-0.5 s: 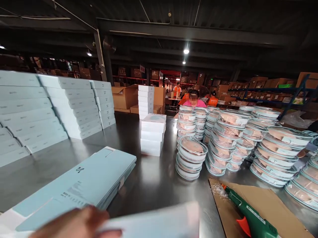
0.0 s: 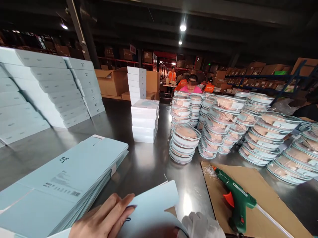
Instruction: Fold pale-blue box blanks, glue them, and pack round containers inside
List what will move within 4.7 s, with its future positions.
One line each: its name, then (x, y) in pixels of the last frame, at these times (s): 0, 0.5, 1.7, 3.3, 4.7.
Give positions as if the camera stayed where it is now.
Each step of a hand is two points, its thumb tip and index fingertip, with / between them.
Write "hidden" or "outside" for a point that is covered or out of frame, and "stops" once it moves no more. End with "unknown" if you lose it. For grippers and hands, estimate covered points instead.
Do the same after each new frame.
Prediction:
pale-blue box: hidden hidden hidden (158, 221) outside
green hot glue gun: (238, 197) (238, 197) (239, 201) (250, 224) (236, 199)

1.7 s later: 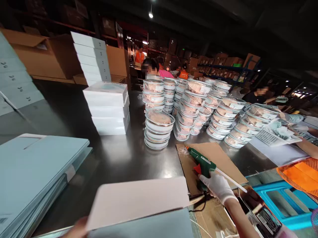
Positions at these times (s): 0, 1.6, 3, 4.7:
pale-blue box: hidden (136, 201) (128, 215) (139, 184)
green hot glue gun: (205, 165) (210, 179) (202, 164) (202, 164)
right hand: (202, 171)/(209, 176) (199, 183)/(192, 178) (149, 221)/(140, 199) unknown

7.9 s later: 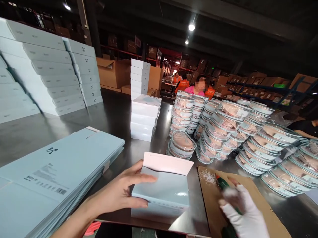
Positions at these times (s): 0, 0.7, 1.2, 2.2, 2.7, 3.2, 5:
pale-blue box: (161, 188) (161, 192) (155, 147) (148, 96) stops
pale-blue box: (52, 165) (52, 165) (52, 165) hidden hidden (164, 177) (157, 215)
left hand: (147, 207)/(157, 181) (150, 201)/(157, 197) (126, 173)/(124, 154) unknown
right hand: (221, 205)/(226, 186) (178, 210)/(169, 198) unknown

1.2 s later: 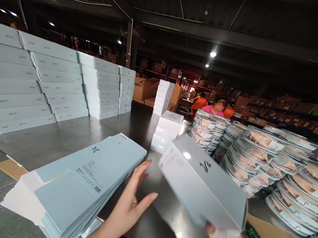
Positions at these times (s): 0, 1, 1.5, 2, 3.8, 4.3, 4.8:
pale-blue box: (178, 167) (173, 115) stops
pale-blue box: (87, 171) hidden hidden (186, 201) outside outside outside
green hot glue gun: (252, 232) (252, 232) (252, 232) (252, 232) hidden hidden outside

